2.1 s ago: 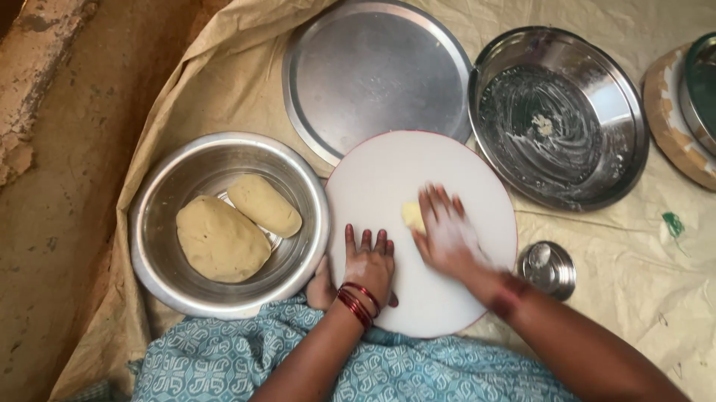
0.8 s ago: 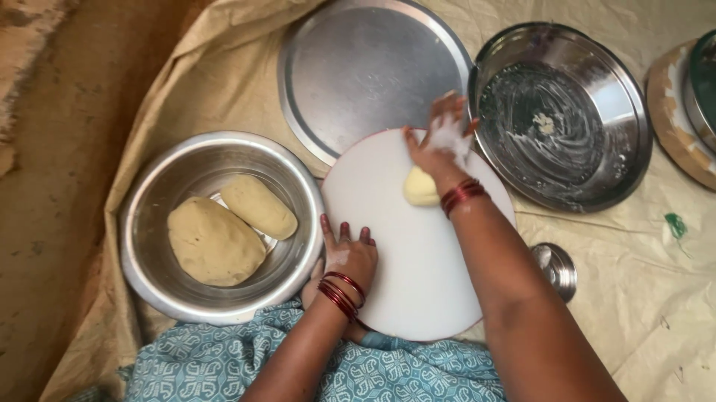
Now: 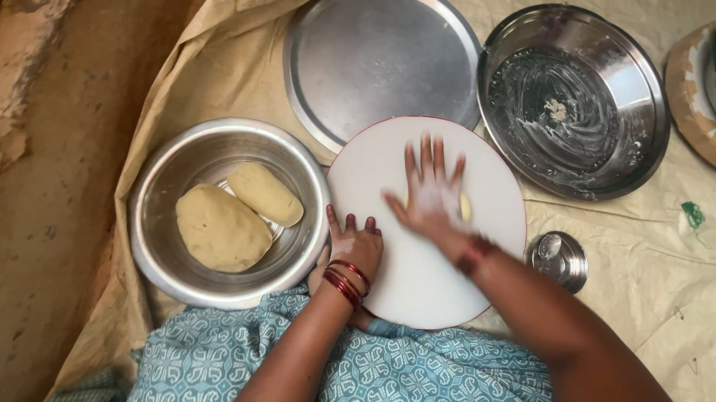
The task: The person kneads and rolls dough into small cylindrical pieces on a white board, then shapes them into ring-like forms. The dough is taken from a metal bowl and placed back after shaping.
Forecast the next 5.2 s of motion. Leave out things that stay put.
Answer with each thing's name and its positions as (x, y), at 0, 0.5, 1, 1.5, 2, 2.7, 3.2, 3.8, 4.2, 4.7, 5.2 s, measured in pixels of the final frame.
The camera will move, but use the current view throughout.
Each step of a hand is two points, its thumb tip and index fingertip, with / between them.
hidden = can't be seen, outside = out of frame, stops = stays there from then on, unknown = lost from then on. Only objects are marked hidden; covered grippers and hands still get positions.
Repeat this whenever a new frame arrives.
pale yellow dough piece: (461, 208) (431, 206) (432, 247) (436, 193) (436, 258) (439, 187) (441, 259) (439, 198) (429, 242) (427, 246) (458, 285)
left hand: (364, 251)/(373, 229) (359, 252)/(371, 229) (360, 264)/(370, 226) (358, 268)/(368, 229) (359, 254)/(372, 227) (359, 256)/(373, 230) (366, 236)/(375, 213) (357, 237)/(358, 225) (371, 230)/(370, 210) (436, 284)/(427, 211) (296, 155)/(308, 143)
right hand: (387, 194)/(413, 145) (396, 162)/(423, 129) (434, 255)/(456, 217) (438, 139)/(485, 120) (416, 286)/(438, 240) (404, 136)/(435, 97) (395, 293)/(410, 245) (395, 145)/(420, 115) (419, 256)/(436, 197) (425, 259)/(428, 223) (437, 243)/(420, 251)

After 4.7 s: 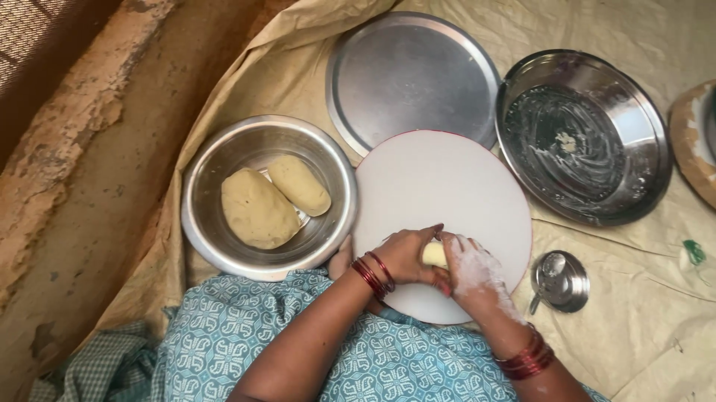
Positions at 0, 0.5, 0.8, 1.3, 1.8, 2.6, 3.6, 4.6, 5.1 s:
pale yellow dough piece: (439, 255) (465, 290) (466, 264) (480, 238) (445, 240) hidden (469, 223) (457, 250) (456, 239)
thick dough log: hidden (350, 205) (294, 194) (286, 186) stops
left hand: (444, 289)/(441, 223) (330, 157)/(340, 149) (271, 139)/(256, 154) (408, 199)/(404, 195) (388, 259)/(393, 227) (385, 264)/(395, 235) (380, 266)/(394, 231) (383, 268)/(391, 219) (385, 268)/(394, 220)
right hand: (435, 267)/(441, 233) (449, 250)/(432, 256) (489, 217)/(449, 226) (527, 217)/(505, 219) (456, 187)/(450, 185) (417, 296)/(416, 252) (483, 180)/(521, 168) (459, 232)/(492, 212) (399, 274)/(424, 242)

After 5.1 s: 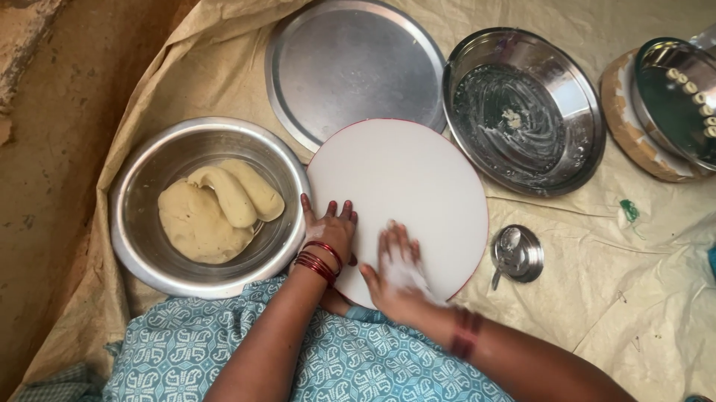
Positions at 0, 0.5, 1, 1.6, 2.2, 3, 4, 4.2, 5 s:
pale yellow dough piece: (416, 223) (414, 213) (407, 219) hidden hidden (384, 249) (412, 248) (445, 222) hidden
left hand: (349, 262)/(353, 212) (347, 261)/(354, 212) (349, 260)/(353, 212) (349, 266)/(355, 216) (349, 261)/(354, 210) (398, 237)/(386, 237) (282, 184)/(280, 160) (329, 204)/(323, 174) (349, 272)/(350, 222)
right hand: (364, 266)/(386, 230) (409, 165)/(448, 142) (402, 174)/(445, 150) (374, 243)/(402, 204) (379, 218)/(414, 189) (383, 265)/(383, 222) (422, 218)/(395, 234) (430, 211)/(431, 200) (366, 267)/(389, 231)

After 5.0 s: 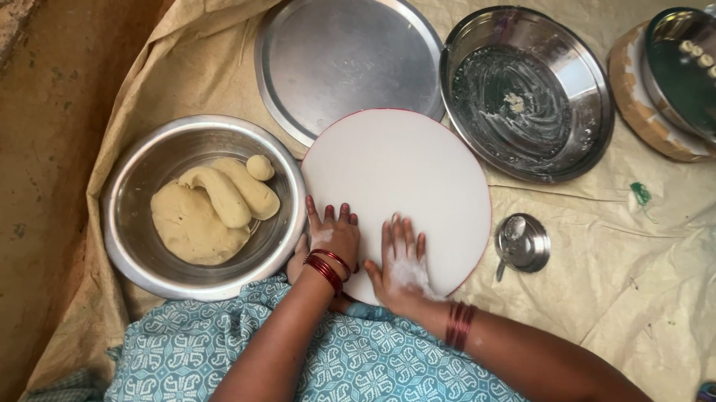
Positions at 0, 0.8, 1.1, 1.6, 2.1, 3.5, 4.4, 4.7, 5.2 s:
pale yellow dough piece: hidden (404, 242) (441, 225) (418, 197) (423, 211) (428, 175) (429, 197) (429, 176) (421, 239)
left hand: (351, 267)/(351, 216) (347, 262)/(351, 219) (341, 256)/(350, 221) (342, 261)/(350, 220) (338, 243)/(343, 220) (332, 250)/(337, 235) (335, 246)/(339, 237) (333, 252)/(338, 240) (339, 243)/(342, 228)
right hand: (368, 260)/(391, 223) (382, 261)/(401, 219) (385, 193)/(417, 152) (381, 195)/(397, 159) (369, 197)/(392, 165) (445, 120)/(490, 101) (431, 178)/(475, 158) (425, 136)/(455, 103) (391, 271)/(412, 231)

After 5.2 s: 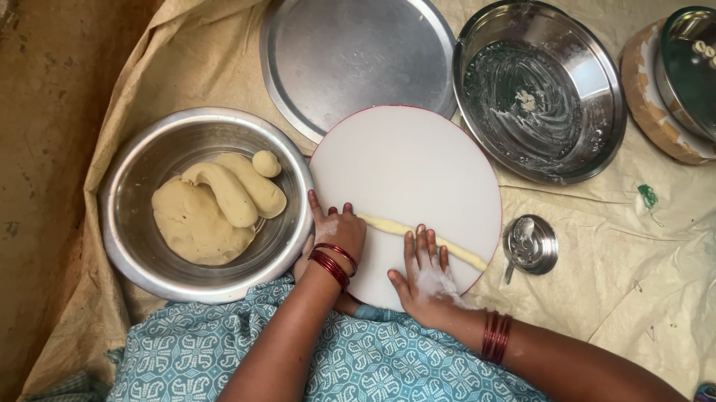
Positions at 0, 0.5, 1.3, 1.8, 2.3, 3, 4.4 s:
pale yellow dough piece: (424, 237) (436, 165) (403, 223) (398, 221) (410, 234) (427, 231) (419, 186)
thin dough strip: hidden hidden hidden hidden (345, 169) (278, 170) (239, 173)
left hand: (341, 240)/(344, 225) (344, 245)/(351, 225) (350, 218)/(348, 203) (401, 225)/(395, 213) (357, 164)/(352, 156) (264, 178)/(274, 143) (354, 225)/(342, 197)
right hand: (393, 268)/(414, 228) (422, 113)/(464, 98) (409, 232)/(419, 204) (413, 230)/(417, 205) (402, 213)/(397, 208) (431, 195)/(425, 194) (418, 200)/(446, 174)

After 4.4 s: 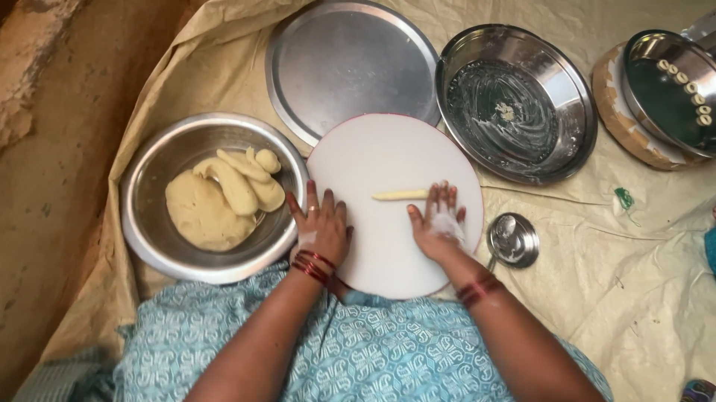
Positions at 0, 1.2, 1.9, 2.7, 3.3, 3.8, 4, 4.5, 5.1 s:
pale yellow dough piece: (412, 194) (410, 228) (409, 190) (411, 190) (412, 221) (413, 207) (415, 181) (410, 226) (418, 187)
left hand: (349, 228)/(338, 203) (352, 243)/(344, 217) (353, 243)/(349, 225) (316, 195)/(303, 176) (321, 189)/(318, 185) (324, 191)/(322, 187) stops
right hand: (411, 207)/(437, 184) (392, 254)/(414, 215) (373, 163)/(394, 131) (365, 157)/(400, 134) (366, 246)/(369, 206) (353, 186)/(382, 156) (366, 138)/(399, 115) (351, 251)/(361, 208) (356, 141)/(389, 118)

